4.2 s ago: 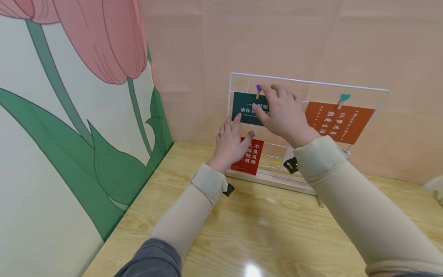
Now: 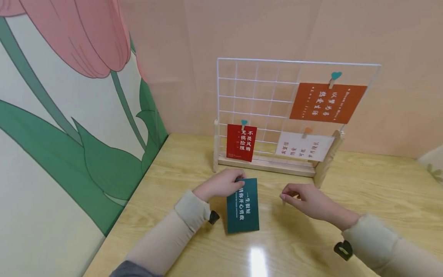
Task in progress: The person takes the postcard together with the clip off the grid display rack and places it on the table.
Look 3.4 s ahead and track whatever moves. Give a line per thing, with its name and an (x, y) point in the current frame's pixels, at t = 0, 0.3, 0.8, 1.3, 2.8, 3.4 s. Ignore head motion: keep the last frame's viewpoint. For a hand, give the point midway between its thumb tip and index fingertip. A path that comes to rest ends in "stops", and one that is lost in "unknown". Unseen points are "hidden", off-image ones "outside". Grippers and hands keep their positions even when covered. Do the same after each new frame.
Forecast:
dark green postcard: (243, 205) (242, 214) (241, 222) (244, 225) (248, 228) (248, 228)
purple heart clip: (284, 201) (280, 210) hidden hidden (289, 227) (289, 227)
left hand: (253, 184) (249, 193) (245, 203) (246, 205) (297, 145) (309, 123)
right hand: (288, 199) (286, 213) (285, 220) (285, 221) (318, 142) (349, 90)

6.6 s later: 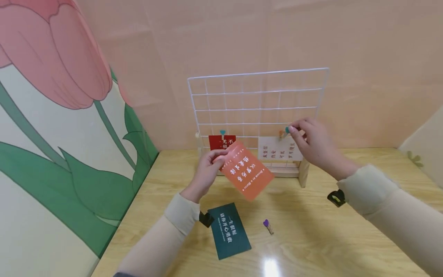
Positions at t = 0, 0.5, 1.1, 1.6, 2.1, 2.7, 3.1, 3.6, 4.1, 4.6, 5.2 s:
orange postcard: (245, 171) (231, 198) (230, 222) (232, 228) stops
teal heart clip: (287, 132) (276, 173) (266, 216) (264, 229) (260, 239) stops
left hand: (235, 155) (225, 179) (229, 199) (228, 204) (229, 204) (225, 169) (227, 161) (229, 156) (226, 153) stops
right hand: (297, 130) (284, 174) (272, 217) (270, 223) (268, 218) (251, 176) (239, 147) (231, 136) stops

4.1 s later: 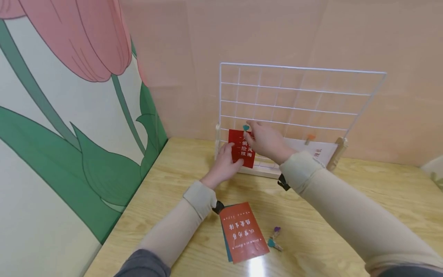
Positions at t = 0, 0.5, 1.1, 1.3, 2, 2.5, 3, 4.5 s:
red postcard: (242, 148) (243, 150) (241, 148) (240, 150) (239, 154) (239, 164) (238, 181) (235, 223)
teal heart clip: (246, 129) (246, 128) (245, 132) (243, 133) (259, 144) (271, 167) (277, 186) (283, 237)
left hand: (246, 151) (244, 150) (243, 149) (242, 150) (236, 150) (236, 157) (237, 173) (239, 213)
right hand: (254, 129) (253, 132) (254, 132) (253, 133) (269, 145) (282, 168) (288, 187) (291, 235)

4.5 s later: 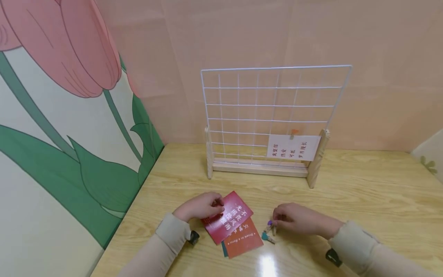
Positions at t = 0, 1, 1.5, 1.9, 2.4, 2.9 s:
left hand: (232, 208) (256, 188) (270, 166) (278, 160) (285, 157) (281, 154)
right hand: (281, 225) (289, 200) (298, 160) (298, 141) (300, 134) (301, 132)

